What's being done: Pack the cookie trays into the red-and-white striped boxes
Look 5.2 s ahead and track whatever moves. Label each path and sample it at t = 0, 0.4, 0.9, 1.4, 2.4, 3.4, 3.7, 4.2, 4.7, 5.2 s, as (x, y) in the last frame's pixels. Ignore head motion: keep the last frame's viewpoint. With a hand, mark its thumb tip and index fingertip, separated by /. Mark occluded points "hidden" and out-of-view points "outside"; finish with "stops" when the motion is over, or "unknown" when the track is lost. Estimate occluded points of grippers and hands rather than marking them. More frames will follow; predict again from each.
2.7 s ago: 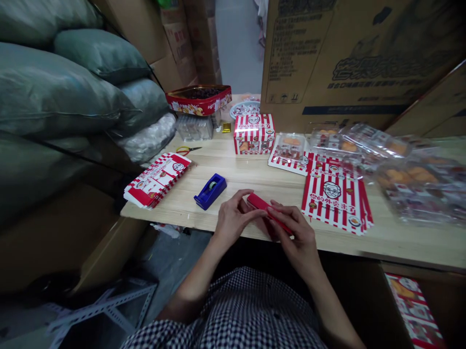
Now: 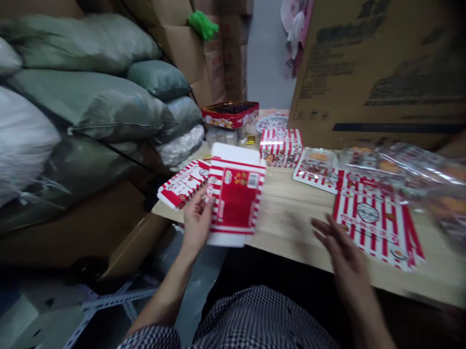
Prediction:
red-and-white striped box: (235, 197) (299, 250) (305, 258) (296, 268) (286, 266) (294, 280) (296, 282) (298, 287) (300, 284) (304, 292)
left hand: (214, 199)/(212, 187) (298, 258)/(289, 233) (294, 255)/(294, 246) (276, 232)/(271, 217) (271, 223)/(272, 217) (276, 230)/(272, 216) (277, 231)/(275, 228) (279, 236)/(283, 232) (283, 234)/(289, 229) (283, 236)/(293, 238)
right hand: (329, 242)/(330, 220) (318, 241)/(318, 224) (318, 251)/(322, 230) (305, 260)/(306, 239) (307, 236)/(307, 227) (307, 237)/(307, 238) (307, 239)/(305, 225) (307, 241)/(300, 234) (304, 239)/(301, 237) (312, 244)/(301, 240)

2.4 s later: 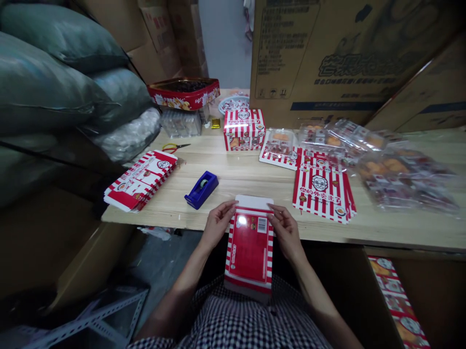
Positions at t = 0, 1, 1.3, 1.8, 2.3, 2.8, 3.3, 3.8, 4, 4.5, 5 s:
red-and-white striped box: (250, 247) (259, 257) (261, 258) (262, 262) (263, 260) (265, 266) (265, 264) (266, 270) (268, 270) (268, 269) (270, 263)
left hand: (237, 208)/(238, 201) (243, 213)/(240, 201) (244, 215)/(243, 212) (246, 219)/(251, 214) (250, 216)/(256, 210) (249, 219)/(259, 218) (257, 220)/(259, 219) (256, 224)/(262, 223) (259, 225)/(264, 223) (255, 226)/(263, 226) (254, 229)/(261, 216)
right hand: (270, 214)/(271, 205) (271, 215)/(271, 215) (271, 216)/(269, 204) (271, 218)/(266, 213) (268, 217)/(266, 215) (275, 220)/(267, 218) (273, 221)/(266, 219) (277, 224)/(268, 222) (281, 228)/(272, 225) (285, 228)/(274, 226) (295, 232)/(286, 223)

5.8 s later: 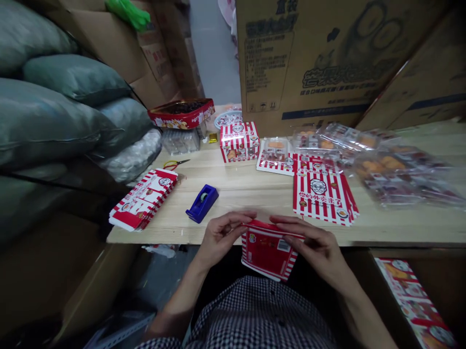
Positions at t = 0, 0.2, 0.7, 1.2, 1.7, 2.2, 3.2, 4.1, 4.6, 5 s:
red-and-white striped box: (269, 251) (263, 266) (259, 271) (258, 275) (257, 278) (256, 275) (257, 273) (261, 262) (261, 253) (257, 233)
left hand: (246, 230)/(251, 222) (247, 229)/(251, 221) (245, 236)/(248, 228) (242, 247)/(245, 252) (256, 262)/(262, 258) (270, 247)/(279, 254) (243, 260)/(253, 244) (196, 208)/(192, 214) (189, 216)/(189, 220) (194, 218)/(195, 217)
right hand: (288, 238)/(277, 227) (279, 236)/(268, 224) (269, 236)/(259, 227) (276, 246)/(264, 241) (277, 257)/(273, 238) (276, 255)/(271, 240) (270, 245)/(264, 236) (275, 235)/(271, 227) (281, 226)/(280, 216) (276, 228)/(272, 219)

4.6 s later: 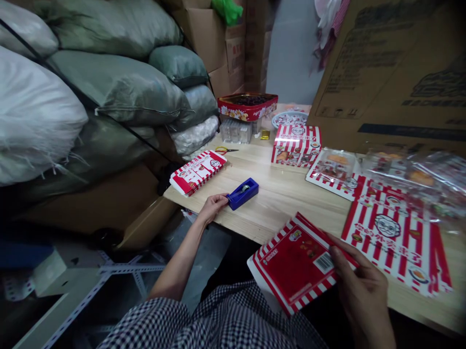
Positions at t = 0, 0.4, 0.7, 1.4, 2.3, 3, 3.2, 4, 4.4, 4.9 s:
red-and-white striped box: (297, 266) (307, 244) (308, 243) (286, 243) (296, 232) (301, 224) (306, 227) (299, 228) stops
clear wrapped cookie tray: (336, 165) (336, 165) (336, 165) (336, 165) (336, 165) (336, 165) (336, 165) (352, 172) (310, 208) (276, 198)
left hand: (231, 199)/(229, 202) (240, 203)/(239, 202) (309, 231)/(286, 194) (308, 233)/(287, 207) (289, 256)/(301, 212) (289, 239)/(302, 207) (287, 225)/(299, 203) (317, 221)/(305, 192) (297, 229)/(284, 191) (273, 223)/(271, 210)
right hand: (333, 250)/(331, 238) (331, 249)/(328, 237) (320, 249)/(311, 238) (313, 243)/(304, 229) (329, 243)/(326, 236) (388, 221)/(389, 212) (402, 184)/(405, 178) (365, 199)/(366, 186) (332, 234)/(333, 221) (280, 242)/(281, 228)

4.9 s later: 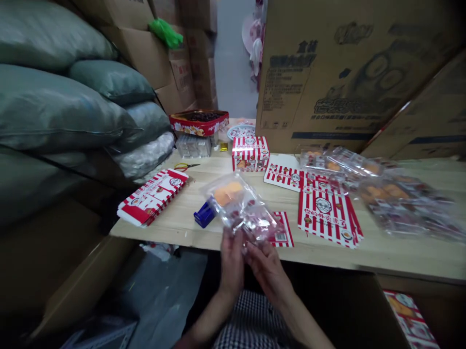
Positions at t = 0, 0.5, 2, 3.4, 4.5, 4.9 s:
clear wrapped cookie tray: (240, 206) (251, 249) (210, 232) (220, 235) (213, 238) (217, 235)
blue tape dispenser: (205, 214) (211, 209) (207, 197) stops
left hand: (240, 231)/(237, 218) (208, 229)/(198, 212) (197, 225)/(198, 216) (210, 233)/(205, 227) (204, 239)/(199, 230) (211, 236)/(210, 225)
right hand: (249, 247)/(248, 233) (260, 246)/(260, 237) (263, 252)/(250, 215) (258, 257)/(248, 224) stops

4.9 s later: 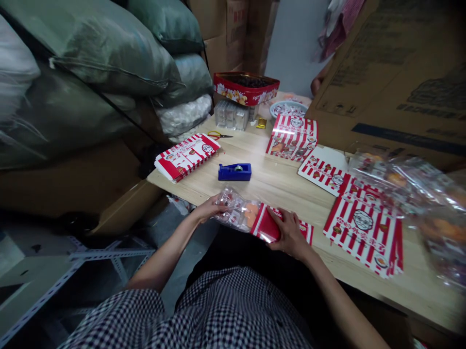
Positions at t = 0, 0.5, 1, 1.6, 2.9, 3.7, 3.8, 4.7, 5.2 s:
red-and-white striped box: (280, 227) (277, 227) (276, 225) (303, 221) (309, 228) (309, 229) (312, 231) (271, 248) (280, 276)
clear wrapped cookie tray: (236, 210) (244, 212) (254, 204) (308, 211) (317, 215) (316, 215) (318, 218) (280, 225) (287, 245)
left hand: (231, 210)/(232, 199) (248, 211)/(244, 199) (261, 209)/(261, 215) (293, 204)/(301, 207) (300, 208)/(310, 205) (303, 201)/(309, 198) (304, 204)/(310, 201) (270, 203)/(271, 194) (268, 242)/(273, 237)
right hand: (270, 243)/(269, 209) (267, 241)/(266, 208) (265, 238)/(268, 205) (302, 228)/(337, 217) (339, 225)/(337, 219) (357, 228)/(339, 207) (348, 230)/(336, 209) (295, 235)/(299, 224) (309, 258)/(306, 253)

